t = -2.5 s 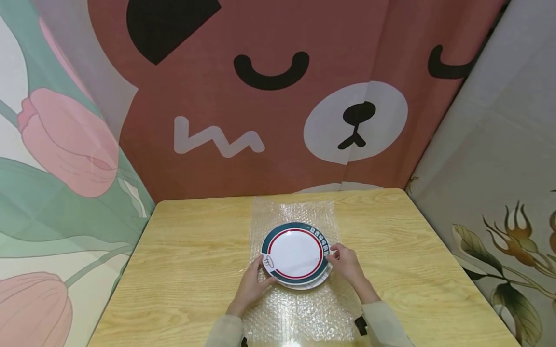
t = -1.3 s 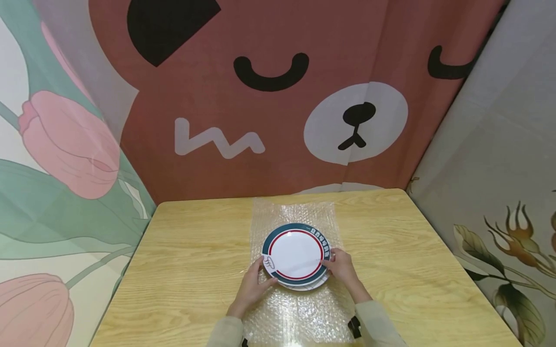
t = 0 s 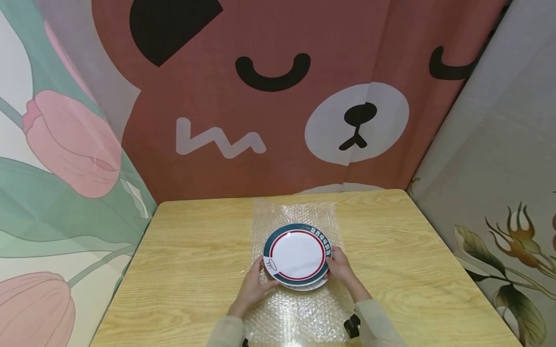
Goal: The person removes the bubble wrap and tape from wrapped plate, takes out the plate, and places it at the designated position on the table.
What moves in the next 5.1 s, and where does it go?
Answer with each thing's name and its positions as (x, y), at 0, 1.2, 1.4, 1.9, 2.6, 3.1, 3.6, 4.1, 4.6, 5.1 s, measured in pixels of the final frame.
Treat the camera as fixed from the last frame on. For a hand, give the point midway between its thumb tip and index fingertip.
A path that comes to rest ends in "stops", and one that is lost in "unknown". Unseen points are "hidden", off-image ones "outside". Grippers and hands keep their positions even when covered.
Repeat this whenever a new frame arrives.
white plate with teal and red rim: (297, 254) (302, 245) (305, 243) (319, 240) (343, 235) (363, 235) (374, 238) (375, 242) stops
right hand: (331, 255) (338, 247) (338, 244) (352, 245) (380, 250) (397, 255) (404, 261) (402, 266) stops

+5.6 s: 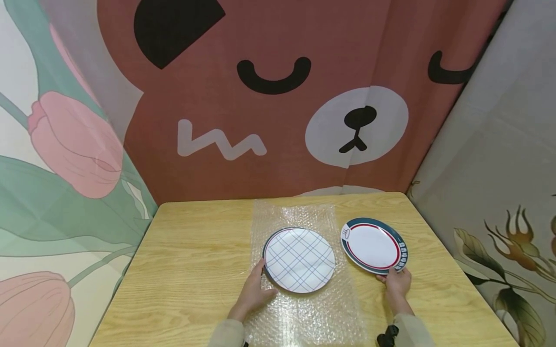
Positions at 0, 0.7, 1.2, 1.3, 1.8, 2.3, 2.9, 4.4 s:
right hand: (401, 268) (408, 270) (404, 268) (403, 265) (397, 258) (387, 253) (384, 252) (369, 253)

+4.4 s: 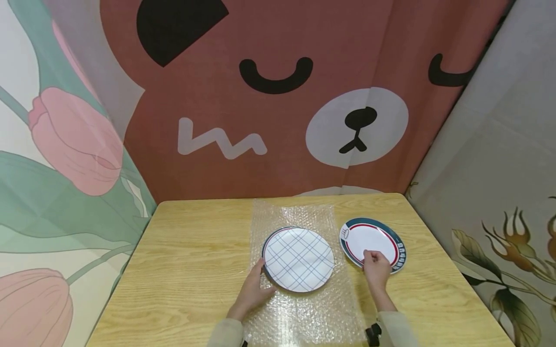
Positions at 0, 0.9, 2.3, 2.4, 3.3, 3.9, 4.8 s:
right hand: (368, 253) (342, 260) (327, 269) (328, 269) (332, 269) (334, 267) (341, 262)

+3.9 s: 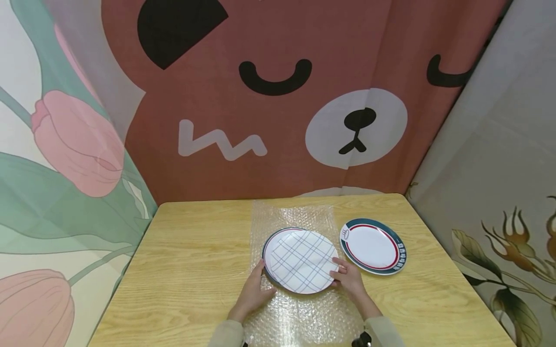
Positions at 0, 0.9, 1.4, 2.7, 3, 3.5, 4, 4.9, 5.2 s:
white plate with blue plaid pattern: (304, 261) (309, 257) (318, 251) (340, 248) (345, 246) (357, 247) (366, 248) (374, 251) (378, 252)
right hand: (334, 268) (340, 262) (350, 258) (371, 258) (375, 258) (384, 260) (394, 265) (401, 268) (404, 269)

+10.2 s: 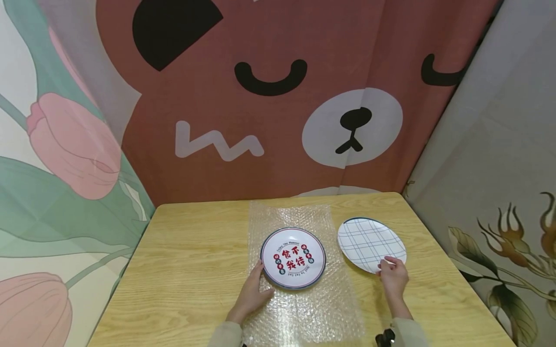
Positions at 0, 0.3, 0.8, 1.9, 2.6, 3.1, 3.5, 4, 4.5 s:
right hand: (387, 260) (383, 258) (378, 257) (363, 255) (357, 255) (353, 254) (350, 255) (345, 256) (342, 257)

